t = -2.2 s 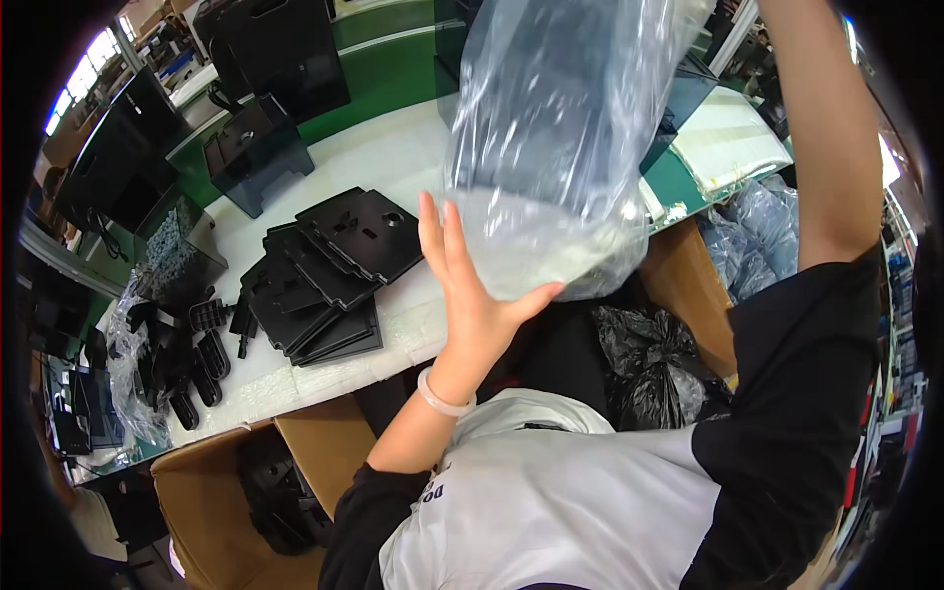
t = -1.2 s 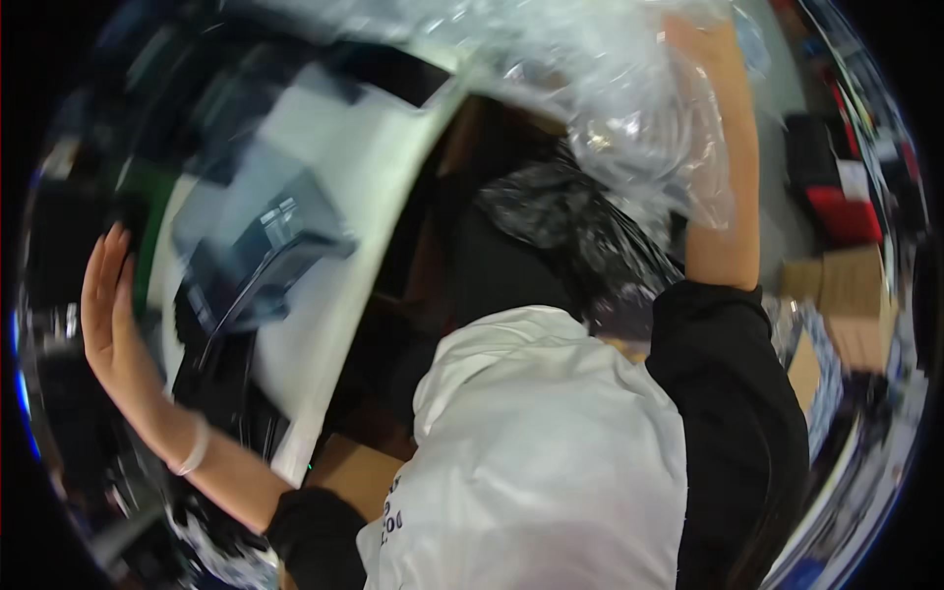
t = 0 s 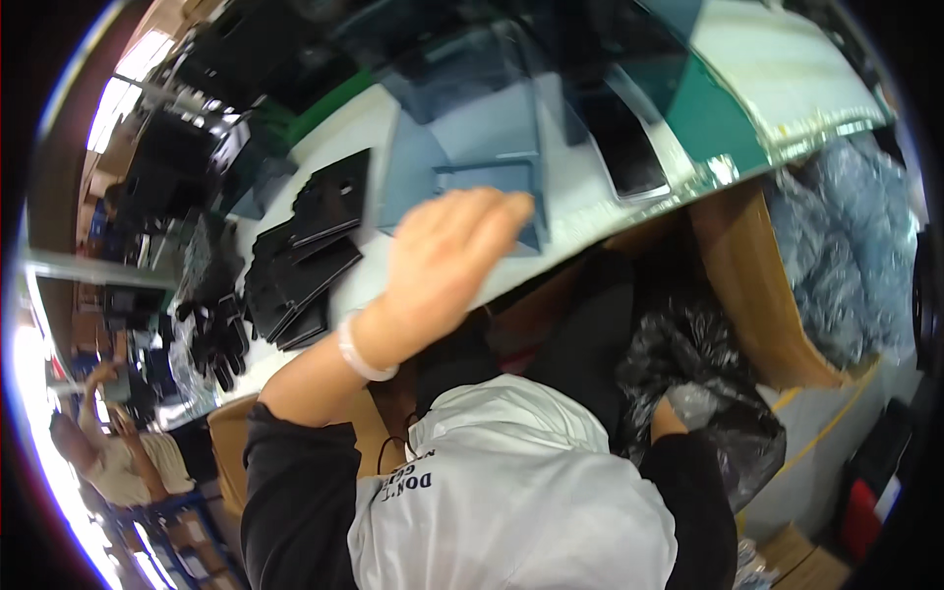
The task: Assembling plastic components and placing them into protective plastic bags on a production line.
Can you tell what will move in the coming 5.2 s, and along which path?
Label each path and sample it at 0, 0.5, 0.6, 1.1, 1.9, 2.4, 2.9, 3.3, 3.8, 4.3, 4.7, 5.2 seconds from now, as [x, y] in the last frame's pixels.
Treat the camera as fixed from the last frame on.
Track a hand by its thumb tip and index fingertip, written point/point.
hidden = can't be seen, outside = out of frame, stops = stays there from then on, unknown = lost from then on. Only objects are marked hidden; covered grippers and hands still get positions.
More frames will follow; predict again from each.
clear plastic bag: [690, 404] [734, 368] [734, 369] hidden hidden hidden hidden hidden hidden hidden hidden hidden
translucent blue plastic tank: [465, 162] [563, 156] [563, 156] [589, 137] [468, 161] stops
black plastic lid: hidden hidden hidden hidden hidden hidden hidden hidden hidden [362, 438] [338, 455] [310, 466]
left hand: [504, 246]/[521, 206] [228, 204]/[228, 192] [223, 214]/[221, 208] [261, 220]/[254, 216] [234, 211]/[234, 209] [257, 227]/[259, 228] [356, 223]/[351, 204] [388, 382]/[360, 364] [401, 383]/[400, 382] [385, 412]/[380, 412] [316, 469]/[315, 472] [281, 489]/[276, 483]
right hand: [629, 358]/[632, 355] [744, 346]/[742, 336] [743, 290]/[751, 261] [671, 191]/[689, 151] [611, 177]/[601, 163] [594, 206]/[586, 204] [505, 253]/[490, 220] [470, 321]/[451, 312] outside [581, 105]/[577, 94] [570, 131]/[561, 124] [568, 151]/[571, 143]

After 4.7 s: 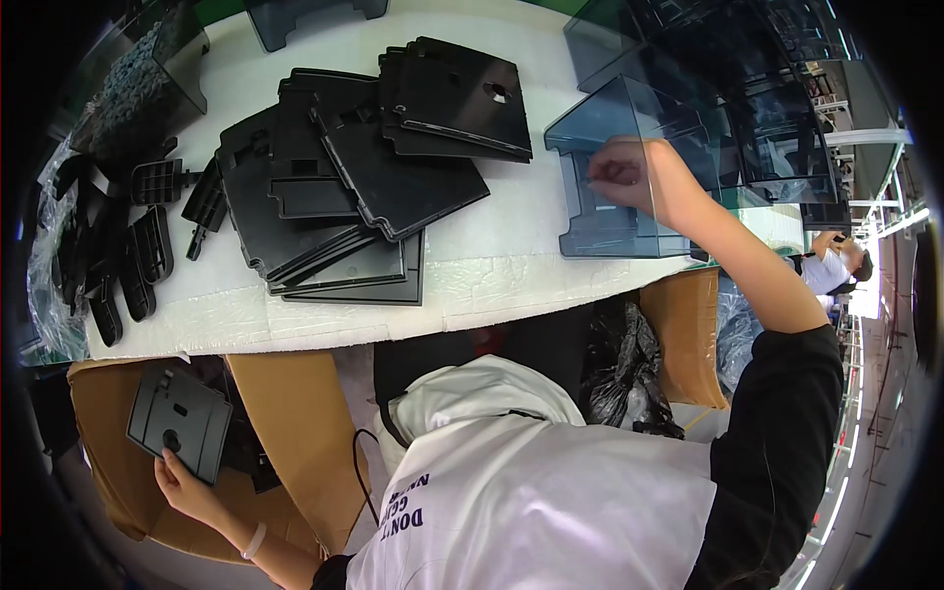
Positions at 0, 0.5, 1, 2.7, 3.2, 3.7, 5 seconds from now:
translucent blue plastic tank: [622, 174] [622, 174] [622, 174] [622, 174] [622, 174] [622, 174] [519, 261]
black plastic lid: [179, 420] [161, 449] [416, 153] [451, 129] [498, 135] [498, 135] [524, 253]
blue tank with black lid: [313, 18] [313, 18] [313, 18] [313, 18] [313, 18] [313, 18] [238, 27]
left hand: [164, 449]/[161, 449] [146, 499]/[134, 485] [390, 103]/[410, 55] [526, 179]/[578, 137] [105, 474]/[84, 462] unknown
right hand: [604, 186]/[600, 174] [588, 199]/[596, 195] [573, 155]/[577, 150] [707, 352]/[710, 333] [728, 488]/[729, 482] [702, 412]/[701, 386] [582, 304]/[584, 303]

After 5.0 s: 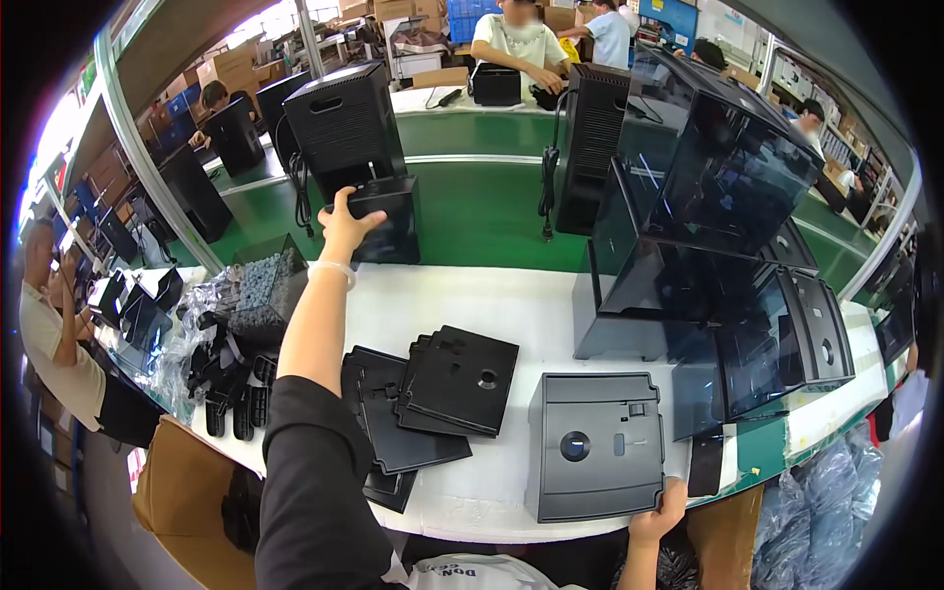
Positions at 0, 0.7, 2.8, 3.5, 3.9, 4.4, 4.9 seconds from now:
translucent blue plastic tank: [590, 450] [610, 487] [373, 257] [420, 412] stops
black plastic lid: [600, 445] [633, 481] [374, 217] [398, 358] stops
blue tank with black lid: [383, 218] [360, 208] hidden hidden hidden hidden hidden
clear plastic bag: hidden hidden [748, 565] [519, 578] outside [687, 572] [615, 410]
translucent blue plastic tank: hidden hidden [731, 587] [493, 555] [551, 580] [767, 580] [682, 439]
left hand: [381, 217]/[348, 190] [357, 217]/[321, 196] [351, 258]/[310, 235] [519, 569]/[541, 550] [565, 588]/[581, 549] [410, 494]/[412, 472] [627, 550]/[653, 498]
right hand: [653, 493]/[654, 491] [665, 505]/[676, 503] outside/[777, 585] [678, 531]/[656, 480] outside/[664, 556] unknown

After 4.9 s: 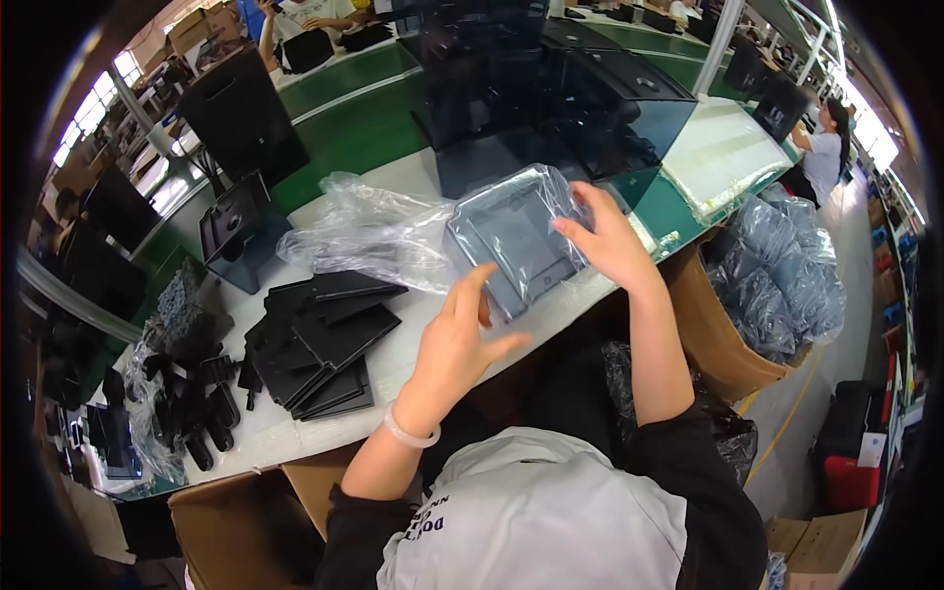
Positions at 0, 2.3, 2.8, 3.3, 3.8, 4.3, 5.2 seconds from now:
clear plastic bag: [435, 236] [720, 366] [645, 454] hidden hidden hidden hidden
translucent blue plastic tank: [519, 239] [408, 220] [506, 256] [550, 245] [550, 245] [597, 234] [562, 242]
left hand: [507, 329]/[487, 273] [325, 242]/[315, 174] [416, 296]/[460, 252] [433, 187]/[443, 161] [243, 303]/[238, 304] [244, 287]/[241, 280] [281, 439]/[276, 424]
right hand: [567, 219]/[582, 189] [755, 366]/[749, 350] [603, 432]/[607, 428] [663, 436]/[657, 439] [646, 301]/[662, 258] [632, 257]/[642, 232] [617, 266]/[602, 256]

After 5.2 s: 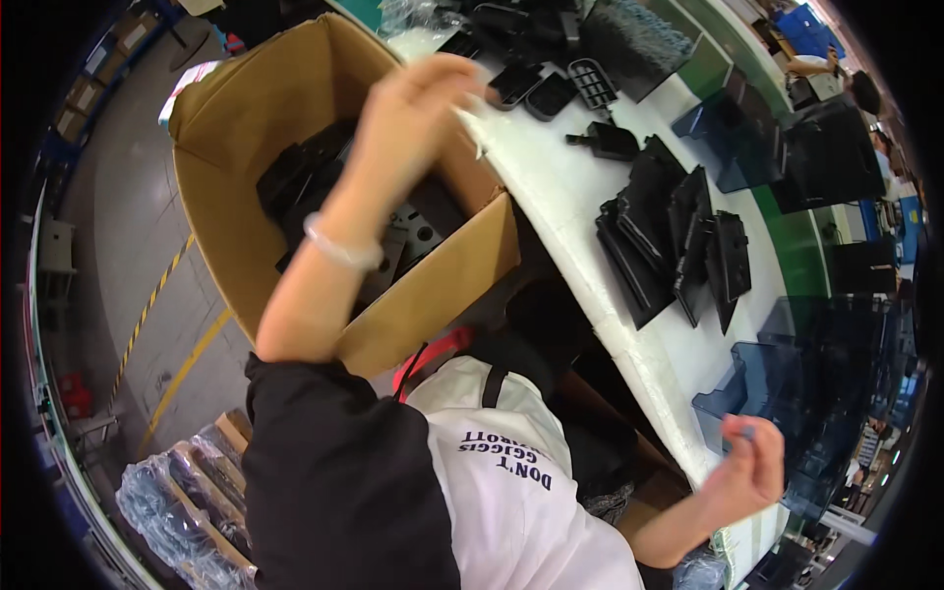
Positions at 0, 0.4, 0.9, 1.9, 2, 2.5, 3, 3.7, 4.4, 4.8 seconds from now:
black plastic lid: hidden hidden hidden hidden hidden [734, 206] [792, 391] [819, 413] stops
pair of black plastic lid panels: [730, 258] [730, 258] [730, 258] [730, 258] [730, 258] [730, 258] [730, 258] [730, 258] [691, 196] [729, 207]
left hand: [463, 88]/[479, 78] [386, 269]/[368, 275] [282, 185]/[283, 189] [371, 83]/[388, 67] [376, 69]/[401, 58] [658, 157]/[720, 156] [729, 300]/[753, 330] [726, 381]/[748, 396] [677, 140]/[667, 129] [735, 129]/[712, 170]
right hand: [738, 440]/[751, 425] [814, 437]/[820, 426] [726, 399]/[733, 391] [678, 324]/[677, 321] [672, 318]/[672, 314] [709, 307]/[711, 308] [727, 485]/[728, 484] [675, 478]/[674, 480] [658, 253]/[685, 215] [716, 290]/[740, 265]

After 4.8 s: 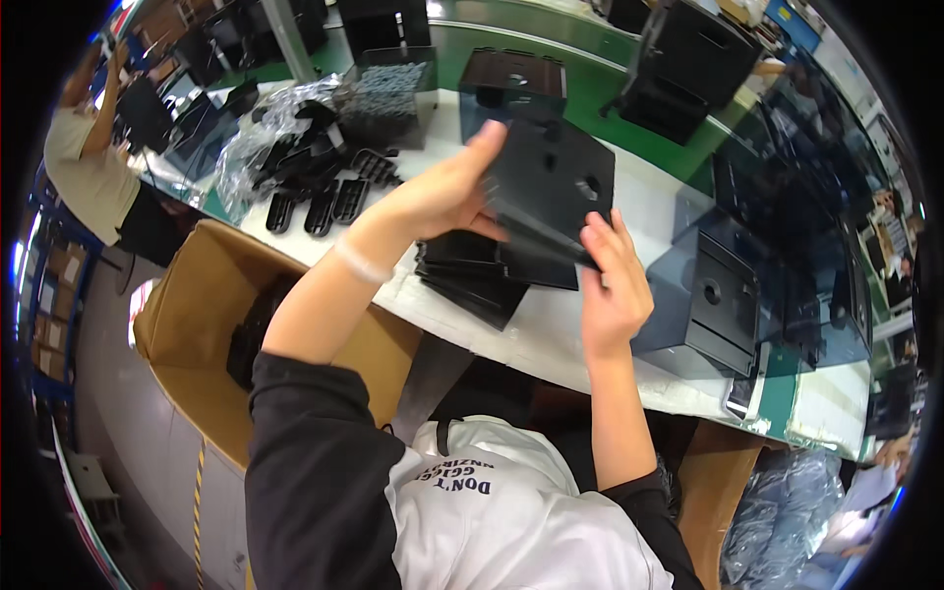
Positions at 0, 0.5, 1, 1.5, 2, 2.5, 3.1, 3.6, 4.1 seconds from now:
pair of black plastic lid panels: [549, 189] [290, 315] [349, 288] [366, 313] [345, 342] [367, 376] [270, 323] hidden hidden
pair of black plastic lid panels: [530, 215] [530, 215] [530, 215] [530, 215] [530, 215] [530, 215] [530, 215] [538, 227] [365, 160]
black ribbed plastic float: [375, 167] [415, 154] [377, 233] [355, 276] hidden hidden hidden hidden hidden
black ribbed plastic float: [376, 219] [376, 219] [398, 205] [427, 187] [463, 166] [416, 322] hidden hidden hidden
black ribbed plastic float: [320, 209] [320, 209] [320, 209] [320, 209] [320, 209] [320, 209] [345, 227] [360, 245] [409, 348]
left hand: [503, 126]/[528, 169] [276, 346]/[264, 325] [362, 324]/[331, 300] [374, 349]/[342, 319] [329, 375]/[324, 365] [368, 403]/[360, 394] [228, 318]/[192, 297] [533, 228]/[498, 148] [357, 186]/[332, 149]
right hand: [597, 262]/[589, 228] [427, 167]/[427, 135] [410, 212]/[397, 168] [396, 253]/[386, 215] [453, 183]/[443, 145] [386, 351]/[333, 301] [337, 268]/[339, 246] [345, 269]/[349, 257] [440, 380]/[433, 365]

